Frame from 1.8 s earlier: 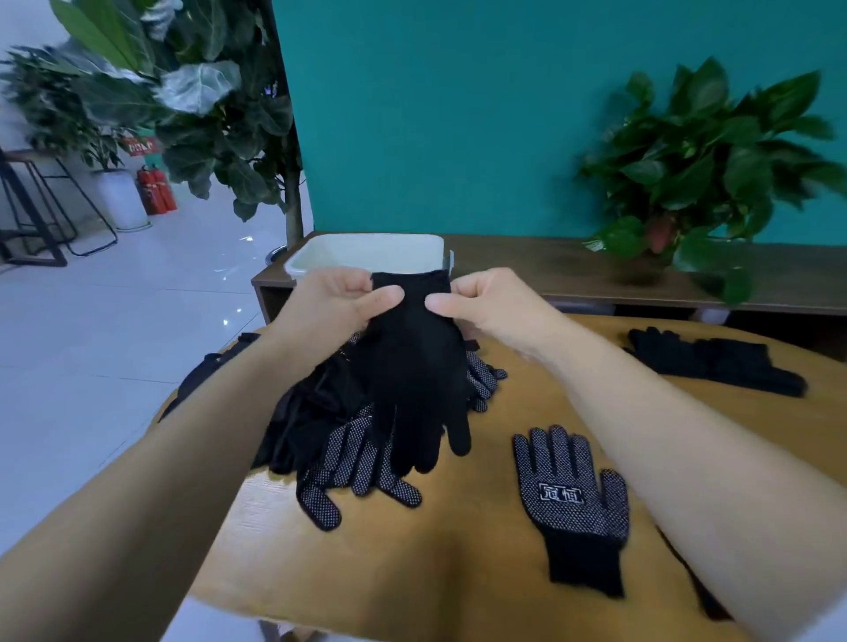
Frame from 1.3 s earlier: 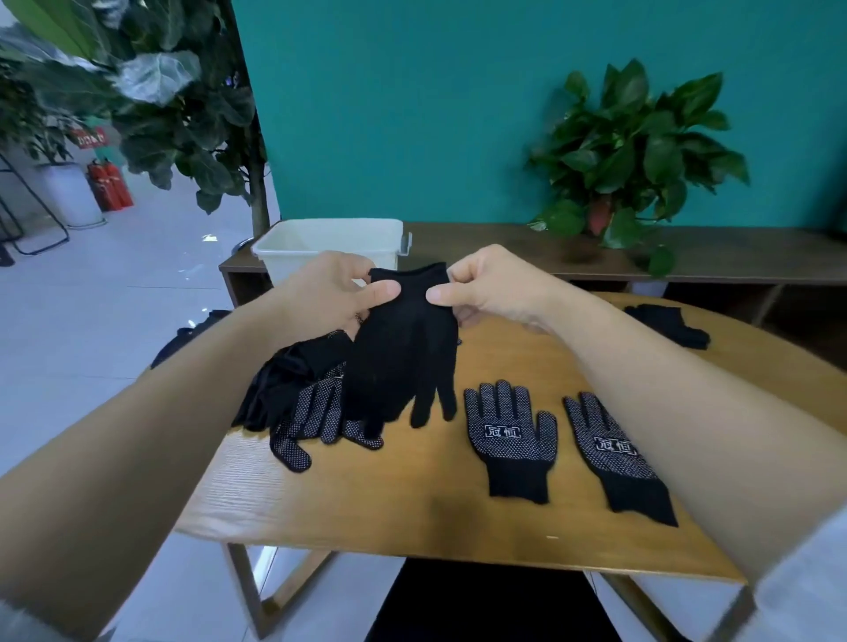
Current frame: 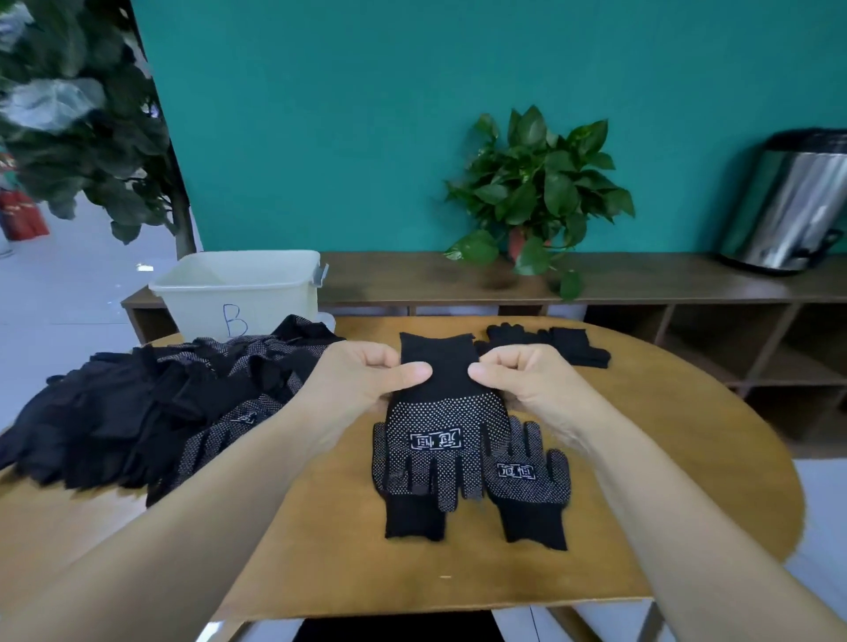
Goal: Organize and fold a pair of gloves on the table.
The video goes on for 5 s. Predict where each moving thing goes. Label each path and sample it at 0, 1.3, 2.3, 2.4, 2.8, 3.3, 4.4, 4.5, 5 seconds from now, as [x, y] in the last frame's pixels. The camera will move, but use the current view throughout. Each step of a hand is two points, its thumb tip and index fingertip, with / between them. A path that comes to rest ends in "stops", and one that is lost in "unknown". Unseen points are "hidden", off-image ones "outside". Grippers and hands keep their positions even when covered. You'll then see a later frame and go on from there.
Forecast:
black dotted work glove: [441, 417] [524, 373] [525, 465] [523, 464] [526, 466] [524, 469] [532, 451] [530, 451] [525, 452]
black dotted work glove: [527, 484] [527, 484] [527, 484] [527, 484] [527, 484] hidden hidden hidden [524, 467]
left hand: [427, 372]/[413, 385] [511, 369]/[505, 377] [499, 534]/[515, 505] [493, 533]/[515, 508] [499, 520]/[521, 503] [531, 476]/[509, 425] [517, 517]/[515, 508] [514, 513]/[514, 507] [516, 519]/[518, 470]
right hand: [466, 370]/[472, 385] [536, 365]/[554, 385] [564, 545]/[545, 508] [562, 566]/[543, 524] [561, 558]/[543, 527] [516, 449]/[514, 419] [537, 501]/[528, 482] [534, 508]/[529, 483] [528, 516]/[520, 474]

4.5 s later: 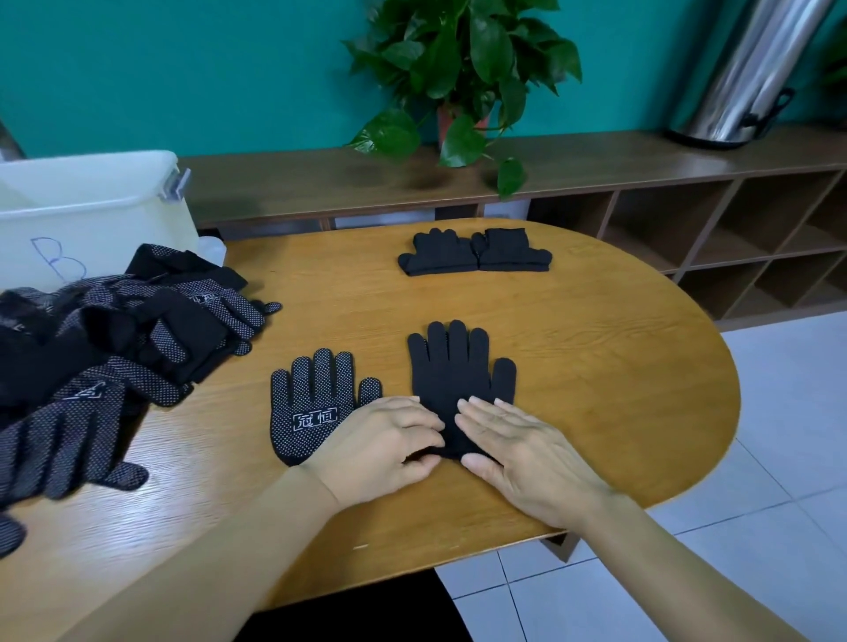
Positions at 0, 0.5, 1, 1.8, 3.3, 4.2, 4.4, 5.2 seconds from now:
black dotted work glove: [455, 387] [451, 390] [448, 381] [436, 370] [342, 263] stops
black dotted work glove: hidden [450, 406] [448, 396] [436, 382] [343, 272] hidden hidden hidden
left hand: [441, 456]/[442, 446] [441, 466]/[445, 406] [430, 399]/[427, 404] [417, 372]/[405, 354] [334, 284]/[339, 256] [266, 363]/[273, 327] [254, 404]/[260, 354] [143, 346]/[162, 332]
right hand: [463, 448]/[460, 415] [459, 452]/[448, 409] [474, 405]/[485, 394] [466, 374]/[479, 353] [372, 282]/[345, 256] [348, 357]/[346, 314] [302, 389]/[300, 339] [193, 327]/[202, 303]

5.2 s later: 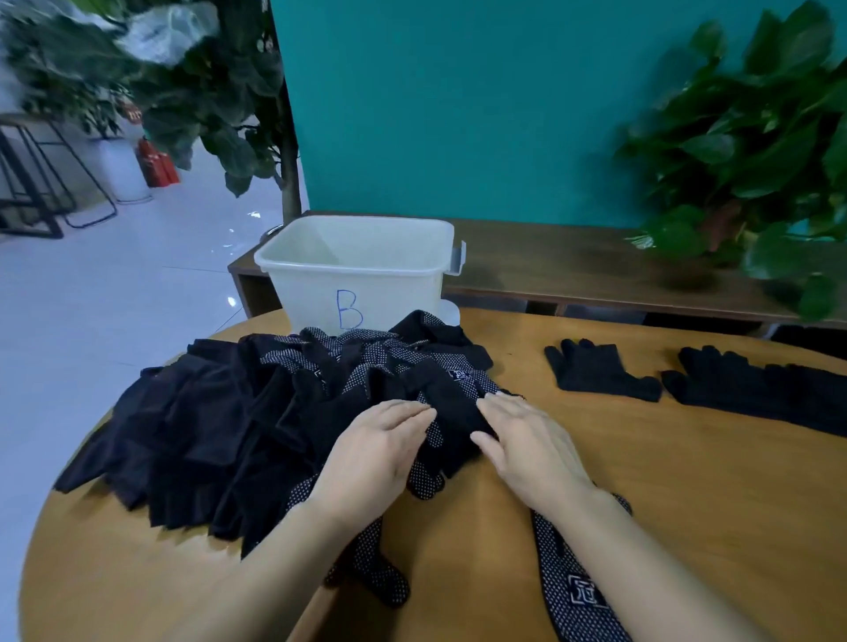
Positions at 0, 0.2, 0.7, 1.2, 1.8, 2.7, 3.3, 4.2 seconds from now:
black dotted work glove: [453, 413] [453, 413] [451, 390] [410, 570] [418, 559] [541, 599] [635, 574] outside
left hand: [425, 432]/[433, 414] [421, 394]/[442, 365] [422, 357]/[429, 352] [374, 563]/[371, 545] [415, 564]/[393, 512] [485, 483]/[472, 486] [572, 437]/[542, 465] [651, 511]/[620, 488]
right hand: [470, 421]/[473, 391] [448, 414]/[462, 391] [482, 387]/[483, 381] [525, 538]/[513, 525] [430, 566]/[448, 516] [564, 464]/[650, 562] [633, 456]/[644, 500] [781, 528]/[828, 595]

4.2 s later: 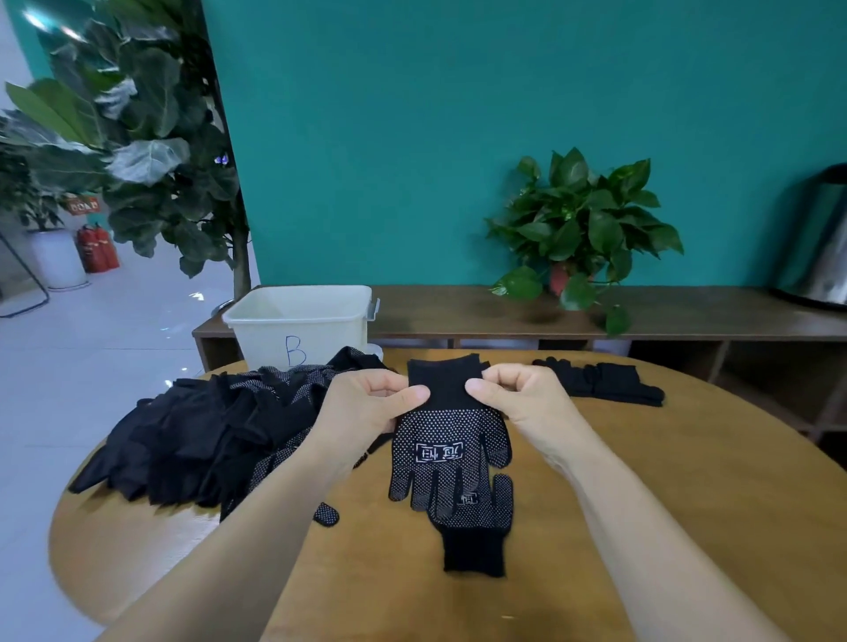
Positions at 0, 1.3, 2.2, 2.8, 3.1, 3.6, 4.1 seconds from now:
black dotted work glove: [447, 434] [467, 393] [466, 494] stops
left hand: [426, 392]/[420, 391] [452, 385]/[452, 384] [437, 545]/[452, 527] [435, 540]/[451, 536] [445, 474]/[457, 455] [471, 486]/[455, 443] [442, 522]/[436, 493]
right hand: [465, 385]/[472, 401] [485, 382]/[504, 400] [509, 585]/[484, 535] [516, 575]/[484, 533] [503, 477]/[491, 452] [463, 471]/[464, 438] [499, 493]/[495, 463]

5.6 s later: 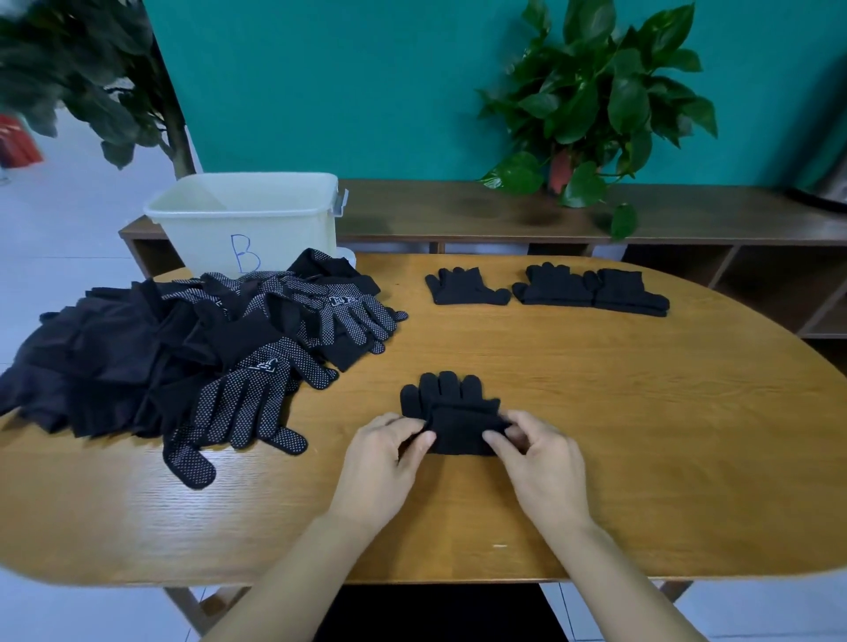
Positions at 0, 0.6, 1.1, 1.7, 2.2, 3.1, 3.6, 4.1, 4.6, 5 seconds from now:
black dotted work glove: [453, 429] [443, 417] [443, 413] [482, 354] [482, 351] [482, 330] [468, 234] hidden hidden hidden
black dotted work glove: [453, 416] [442, 403] [443, 400] [485, 342] [485, 337] [485, 310] [469, 221] [461, 283] [477, 277] [477, 277]
left hand: [430, 430]/[430, 423] [417, 406]/[409, 394] [443, 447]/[435, 402] [477, 401]/[478, 361] [479, 369]/[475, 362] [476, 306]/[482, 288] [452, 214]/[468, 187] [432, 328]/[455, 296] [453, 289]/[460, 260] [454, 293]/[462, 265]
right hand: [487, 429]/[493, 405] [472, 405]/[485, 393] [452, 450]/[442, 436] [491, 391]/[482, 356] [491, 383]/[487, 361] [507, 334]/[497, 290] [495, 239]/[485, 204] [489, 312]/[474, 283] [477, 299]/[486, 283] [475, 295]/[475, 266]

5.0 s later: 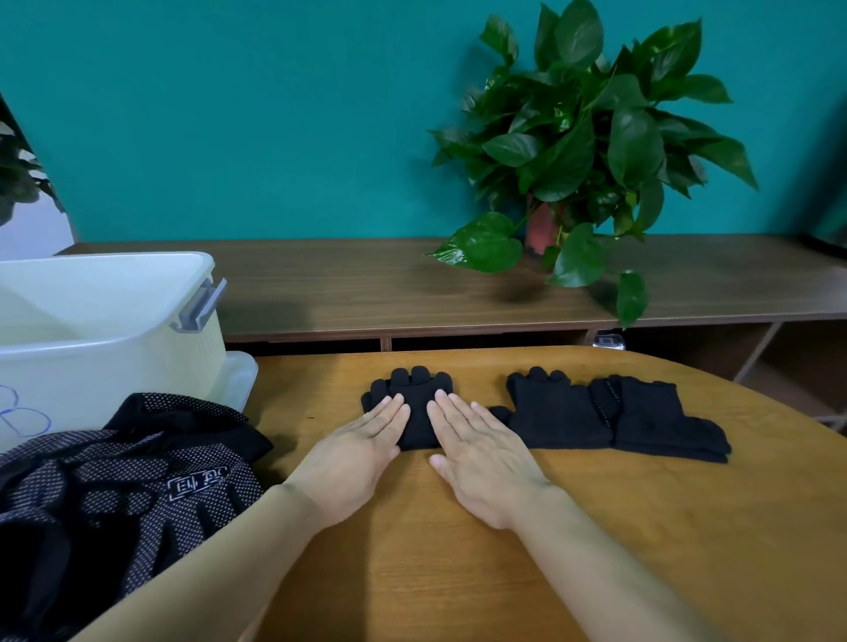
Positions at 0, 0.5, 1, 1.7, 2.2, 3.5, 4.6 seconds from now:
left hand: [397, 437]/[409, 388] [418, 442]/[416, 387] outside/[307, 568] outside outside unknown
right hand: [430, 443]/[429, 389] [452, 453]/[448, 393] outside/[394, 527] outside outside unknown

